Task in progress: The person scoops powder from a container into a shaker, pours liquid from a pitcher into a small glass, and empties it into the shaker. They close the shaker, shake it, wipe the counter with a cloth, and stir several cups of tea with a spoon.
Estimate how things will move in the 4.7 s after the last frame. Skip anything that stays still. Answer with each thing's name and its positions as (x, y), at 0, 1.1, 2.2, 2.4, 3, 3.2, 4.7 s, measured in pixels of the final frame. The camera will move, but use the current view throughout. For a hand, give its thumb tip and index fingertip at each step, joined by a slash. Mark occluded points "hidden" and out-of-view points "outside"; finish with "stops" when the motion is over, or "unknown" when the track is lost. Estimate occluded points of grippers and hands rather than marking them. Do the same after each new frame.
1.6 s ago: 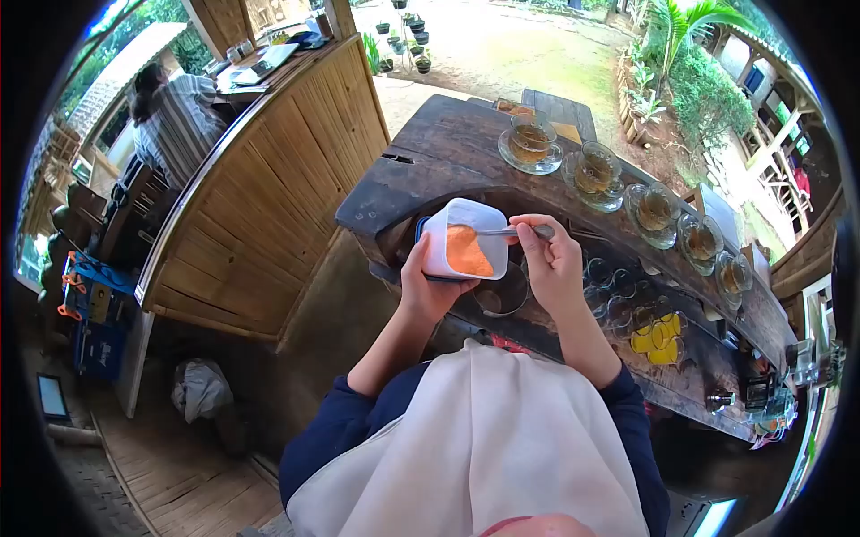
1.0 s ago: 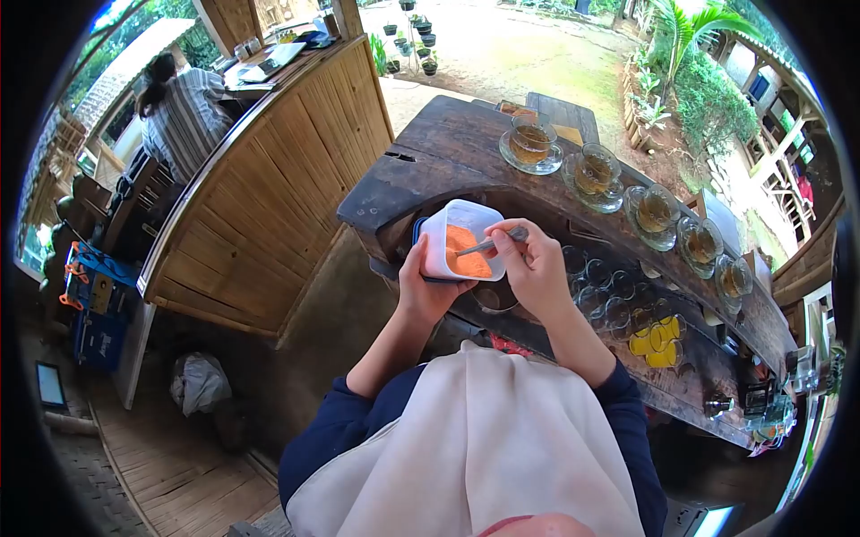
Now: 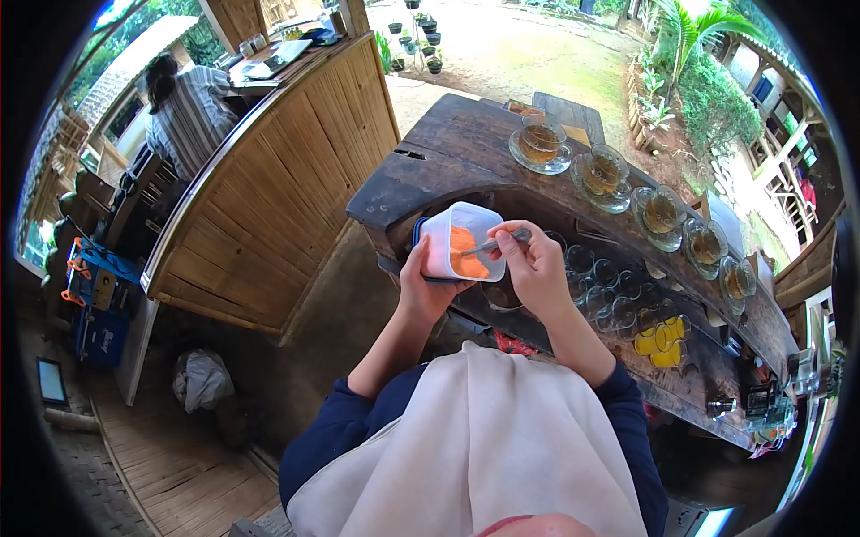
metal spoon: (486, 247) (494, 247) (504, 236) (504, 237) (503, 244) (503, 246) (508, 250)
right hand: (500, 234)/(492, 235) (509, 238)/(501, 238) (531, 232)/(525, 228) (530, 234)/(524, 229) (525, 234)/(518, 233) (523, 236)/(516, 238) (545, 237)/(530, 243)

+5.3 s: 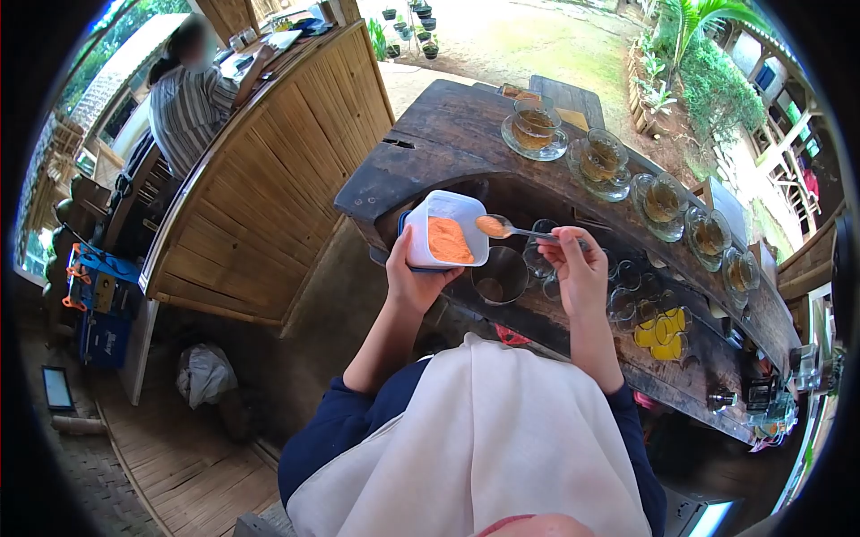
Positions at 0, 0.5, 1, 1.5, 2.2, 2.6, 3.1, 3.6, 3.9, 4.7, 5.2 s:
clear plastic container of orange powder: (447, 231) (423, 237) (417, 242) (383, 252) (348, 255) (352, 262) (366, 268) (381, 258) (384, 249) (373, 213) (379, 196)
blue container lid: (403, 226) (384, 238) (377, 245) (343, 251) (313, 229) (321, 231) (333, 236) (338, 230) (342, 227) (334, 204) (346, 181)
metal spoon: (528, 234) (526, 274) (537, 255) (465, 248) (417, 246) (419, 244) hidden hidden hidden hidden hidden
left hand: (402, 225)/(437, 216) (380, 236)/(412, 227) (371, 243)/(404, 230) (335, 252)/(368, 234) (304, 233)/(338, 217) (310, 237)/(345, 223) (323, 242)/(358, 230) (344, 234)/(385, 228) (316, 215)/(360, 199) (326, 237)/(355, 192) (346, 214)/(368, 175)
right hand: (566, 232)/(554, 230) (553, 284)/(551, 275) (568, 257)/(564, 251) (476, 254)/(475, 236) (413, 262)/(420, 240) (416, 250)/(427, 230) (415, 258)/(434, 235) (357, 300)/(392, 212) (363, 289)/(398, 206) (345, 244)/(383, 172) (352, 219)/(389, 156)

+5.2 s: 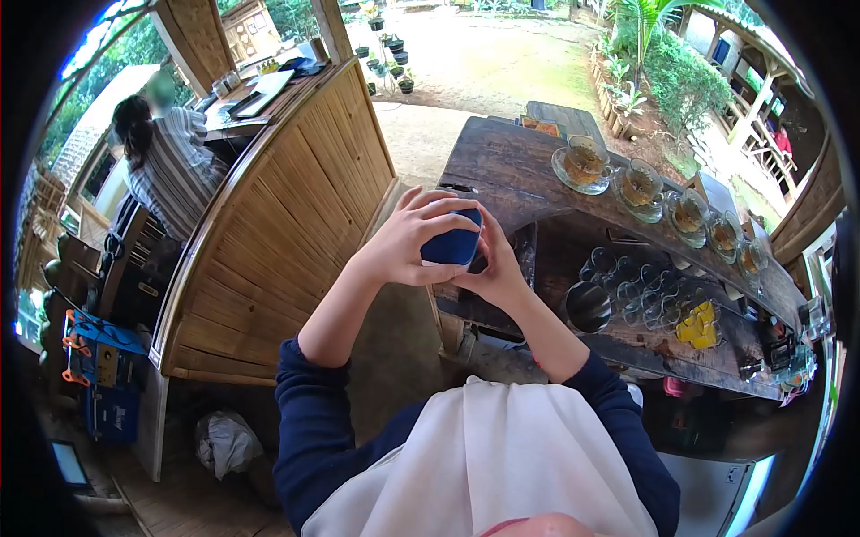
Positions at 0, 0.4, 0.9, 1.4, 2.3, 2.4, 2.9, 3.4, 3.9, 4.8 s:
blue container lid: (451, 235) (446, 221) (445, 212) stops
steel shaker cup: (586, 306) (586, 306) (586, 306) (586, 306) (612, 337) (622, 342) (680, 365) (727, 377) (740, 370) (748, 362)
left hand: (459, 271)/(477, 228) (457, 241)/(470, 217) (449, 229)/(464, 212) (534, 329)/(542, 286) (590, 363)/(602, 313) (598, 368)/(611, 319) (657, 386)/(675, 344) (704, 394)/(721, 360) (720, 390)/(734, 356) (732, 381)/(741, 348)
right hand: (447, 275)/(477, 204) (438, 262)/(473, 195) (439, 260)/(478, 196) (567, 303)/(598, 263) (580, 352)/(635, 332) (593, 356)/(644, 337) (659, 376)/(694, 360) (716, 385)/(738, 374) (732, 380)/(750, 367) (739, 370)/(759, 358)

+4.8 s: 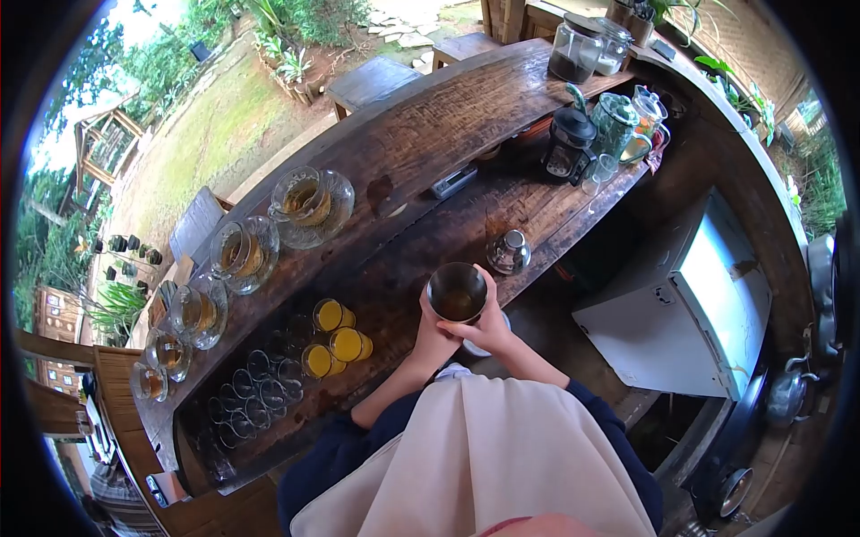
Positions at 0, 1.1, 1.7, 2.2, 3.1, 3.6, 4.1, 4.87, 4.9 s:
steel shaker cup: (457, 293) (469, 266) (494, 237) (525, 211) stops
small clear measuring glass: (601, 172) (601, 172) (601, 172) (601, 172) (601, 172) (598, 172) (595, 191) (586, 205) (586, 204)
left hand: (469, 321)/(434, 281) (483, 294)/(445, 260) (509, 267)/(468, 237) (537, 242)/(500, 211) (548, 248)/(505, 230) (579, 258)/(555, 245) (601, 226)/(586, 204) (589, 219)/(580, 204) (589, 219)/(580, 204)
right hand: (442, 327)/(474, 266) (466, 303)/(467, 248) (496, 274)/(493, 221) (525, 248)/(523, 198) (603, 203)/(608, 200) (596, 189)/(598, 177) (595, 206)/(599, 200) (629, 158)/(628, 145) (629, 154)/(625, 143)

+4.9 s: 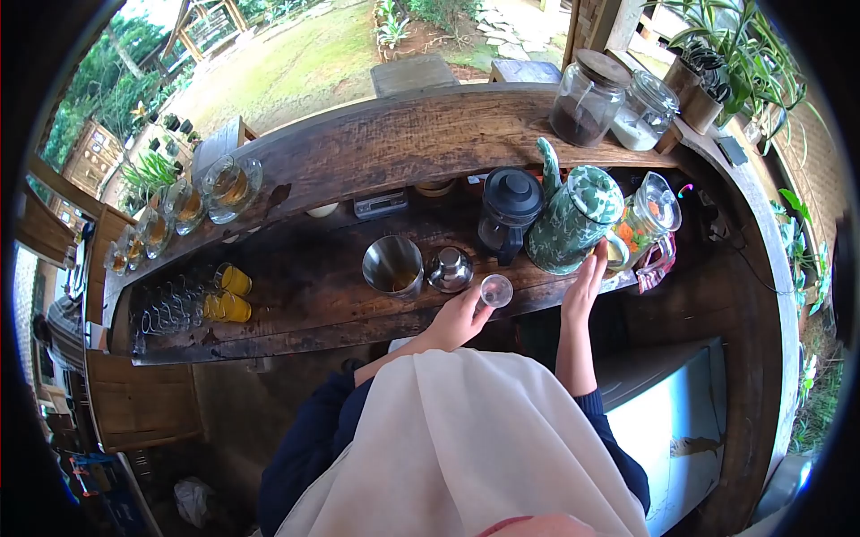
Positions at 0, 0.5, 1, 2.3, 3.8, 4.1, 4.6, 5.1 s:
small clear measuring glass: (494, 291) (496, 291) (495, 291) (494, 292) (488, 289) (474, 288) (459, 289) (456, 289)
green and white enamel teapot: (574, 217) (575, 218) (576, 221) (580, 254) (576, 257) (572, 256) (561, 259) (552, 261)
left hand: (492, 310)/(489, 288) (490, 310)/(489, 287) (491, 309)/(488, 289) (492, 310)/(486, 293) (488, 308)/(487, 289) (479, 309)/(474, 292) (463, 310)/(460, 290) (459, 310)/(455, 291)
right hand: (592, 257)/(602, 241) (627, 217)/(616, 201) (629, 220)/(620, 203) (649, 247)/(627, 224) (636, 229)/(611, 215) (632, 224)/(607, 211) (623, 221)/(593, 228) (607, 222)/(583, 229)

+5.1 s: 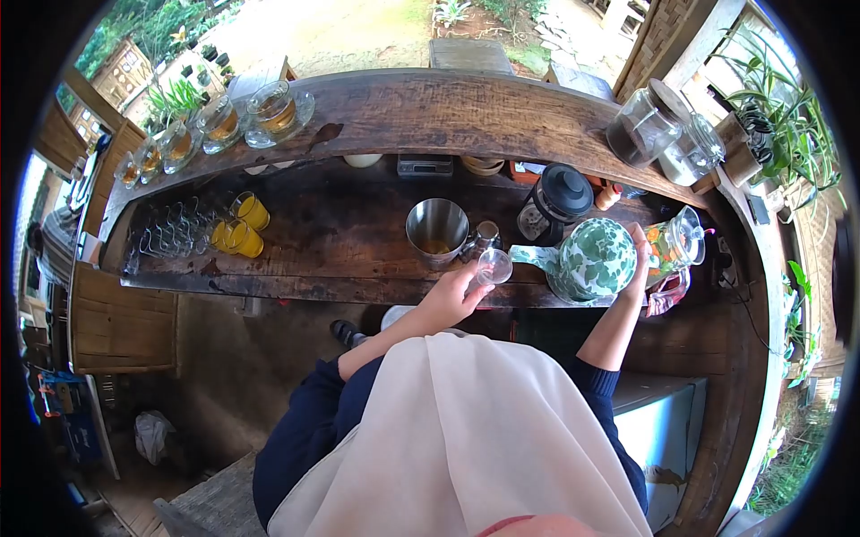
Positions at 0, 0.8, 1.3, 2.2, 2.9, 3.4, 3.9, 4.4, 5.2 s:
small clear measuring glass: (493, 267) (484, 278) (473, 282) (473, 290) stops
green and white enamel teapot: (591, 262) (581, 264) (567, 267) (564, 272) (563, 270) (560, 275) (560, 276) (559, 279) (577, 279)
left hand: (490, 289)/(488, 269) (479, 296)/(479, 276) (470, 300)/(470, 280) (466, 307)/(468, 285) stops
right hand: (645, 239)/(619, 241) (626, 238)/(608, 238) (604, 241)/(590, 236) (603, 242)/(586, 238) (601, 241)/(583, 235) (598, 245)/(589, 231) (593, 245)/(592, 229) (598, 249)/(593, 236) (623, 253)/(614, 241)

